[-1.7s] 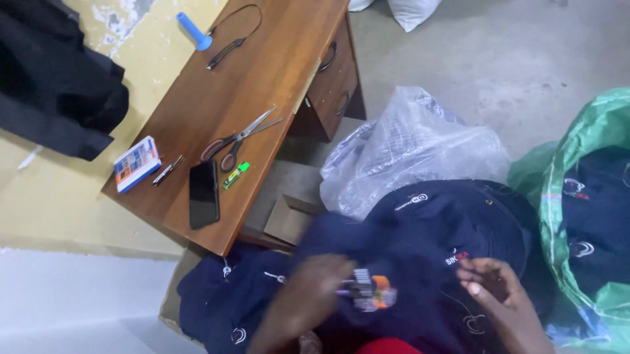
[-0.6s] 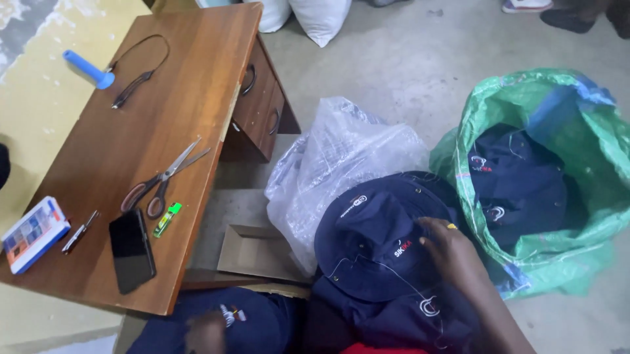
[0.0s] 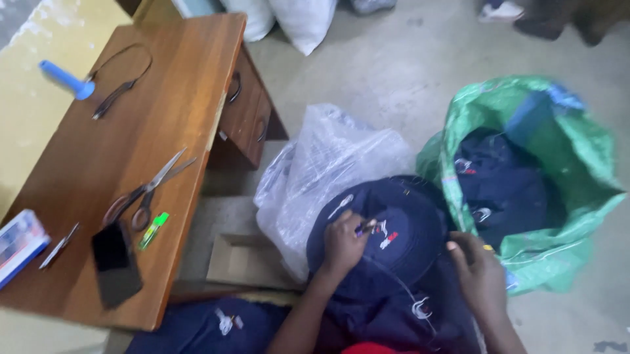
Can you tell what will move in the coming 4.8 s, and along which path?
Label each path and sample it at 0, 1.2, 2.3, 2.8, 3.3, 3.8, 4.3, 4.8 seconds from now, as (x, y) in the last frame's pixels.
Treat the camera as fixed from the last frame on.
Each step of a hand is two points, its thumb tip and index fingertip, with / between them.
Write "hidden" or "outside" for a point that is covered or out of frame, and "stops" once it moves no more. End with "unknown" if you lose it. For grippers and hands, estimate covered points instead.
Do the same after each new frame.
navy embroidered bucket hat: (376, 236) outside (209, 337) (209, 337) hidden hidden hidden hidden
navy embroidered bucket hat: hidden (374, 246) (392, 244) (366, 269) (205, 337) (230, 333) stops
navy embroidered bucket hat: hidden hidden hidden hidden (367, 244) (394, 234) (410, 238) (419, 242)
left hand: (369, 228)/(363, 232) (225, 312)/(228, 316) (364, 248)/(361, 246) (309, 274)/(307, 268) outside/(263, 340) (371, 218)/(365, 231) (375, 257)/(369, 276) (377, 277)/(392, 262)
right hand: (449, 246)/(448, 238) (439, 247)/(454, 241) (445, 224)/(432, 221) (440, 234)/(420, 233) (415, 246)/(413, 229) (459, 250)/(450, 237) (419, 273)/(415, 274) (409, 280)/(401, 253)

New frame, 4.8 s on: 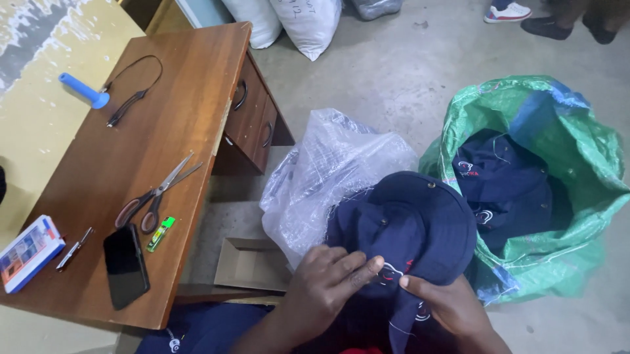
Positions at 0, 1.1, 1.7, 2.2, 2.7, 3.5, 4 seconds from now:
left hand: (365, 275)/(379, 259) (368, 278)/(372, 262) (368, 272)/(366, 261) (370, 271)/(371, 261) (368, 273)/(367, 260) (375, 283)/(372, 264) (376, 287)/(378, 273)
right hand: (401, 278)/(394, 252) (395, 274)/(393, 247) (394, 277)/(391, 249) (393, 277)/(388, 252) (395, 278)/(388, 252) (419, 286)/(408, 276) (416, 285)/(410, 275)

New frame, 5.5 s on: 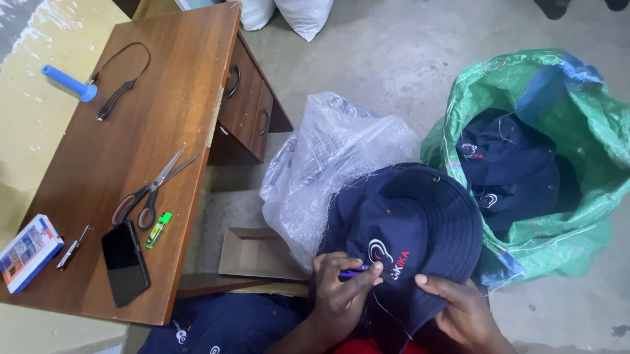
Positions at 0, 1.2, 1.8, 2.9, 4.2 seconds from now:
navy embroidered bucket hat: (411, 244) (405, 240) (435, 247) (423, 241) (407, 251)
purple thread snips: (362, 269) (336, 260) (352, 261) (368, 273) (370, 269)
left hand: (380, 272)/(379, 267) (347, 236)/(342, 237) (376, 253)/(383, 231) (382, 276)/(368, 234) (367, 272)/(376, 266)
right hand: (418, 279)/(411, 268) (445, 242)/(430, 246) (452, 227)/(428, 249) (414, 282)/(412, 255) (425, 269)/(406, 258)

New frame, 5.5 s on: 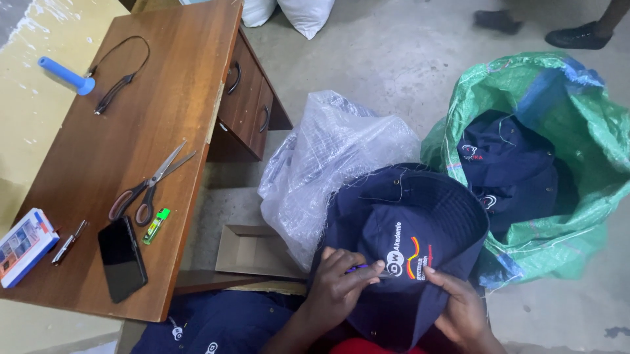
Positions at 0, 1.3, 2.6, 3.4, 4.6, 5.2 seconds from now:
right hand: (426, 270)/(406, 259) (416, 280)/(397, 267) (417, 279)/(397, 267) (418, 282)/(399, 273) stops

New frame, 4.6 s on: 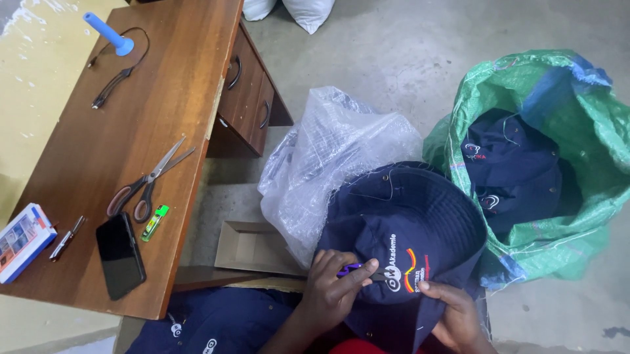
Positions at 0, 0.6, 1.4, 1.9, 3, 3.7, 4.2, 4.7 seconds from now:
navy embroidered bucket hat: (409, 256) (411, 256) (410, 254) (411, 257) (404, 256) (426, 240) (421, 240) (420, 242)
left hand: (369, 274)/(375, 263) (370, 277)/(377, 261) (375, 273)/(379, 264) (371, 272)/(377, 262) (368, 268)/(377, 253) (387, 285)/(379, 263) stops
right hand: (421, 284)/(402, 274) (421, 283)/(402, 274) (422, 280)/(401, 273) (422, 283)/(403, 275) (408, 288)/(392, 278) (401, 282)/(413, 254) (400, 282)/(409, 248) (401, 283)/(414, 247)

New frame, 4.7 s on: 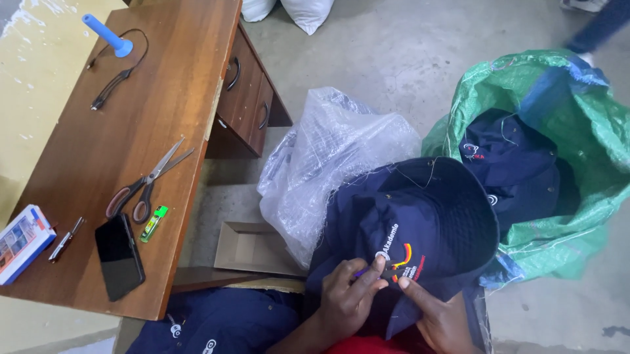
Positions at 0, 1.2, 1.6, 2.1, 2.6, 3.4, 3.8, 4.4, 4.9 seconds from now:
navy embroidered bucket hat: (418, 241) (421, 239) (418, 239) (420, 239) (414, 250) (407, 252) (409, 252) (412, 248) (413, 249)
purple thread snips: (374, 273) (369, 272) (372, 275) (376, 275) (358, 261) (354, 263) (352, 264) (359, 278) (361, 277)
left hand: (385, 279)/(381, 261) (379, 276)/(377, 262) (383, 276)/(381, 261) (386, 275)/(389, 263) (368, 269)/(372, 256) (355, 271)/(366, 254) (361, 266)/(366, 260) (369, 282)/(368, 265) (372, 280)/(373, 267)
right hand: (400, 282)/(413, 247) (400, 278)/(413, 244) (396, 279)/(411, 243) (407, 291)/(403, 265) (409, 292)/(407, 254) (408, 290)/(402, 262) (408, 290)/(400, 265) (413, 283)/(401, 259) (413, 284)/(404, 260)

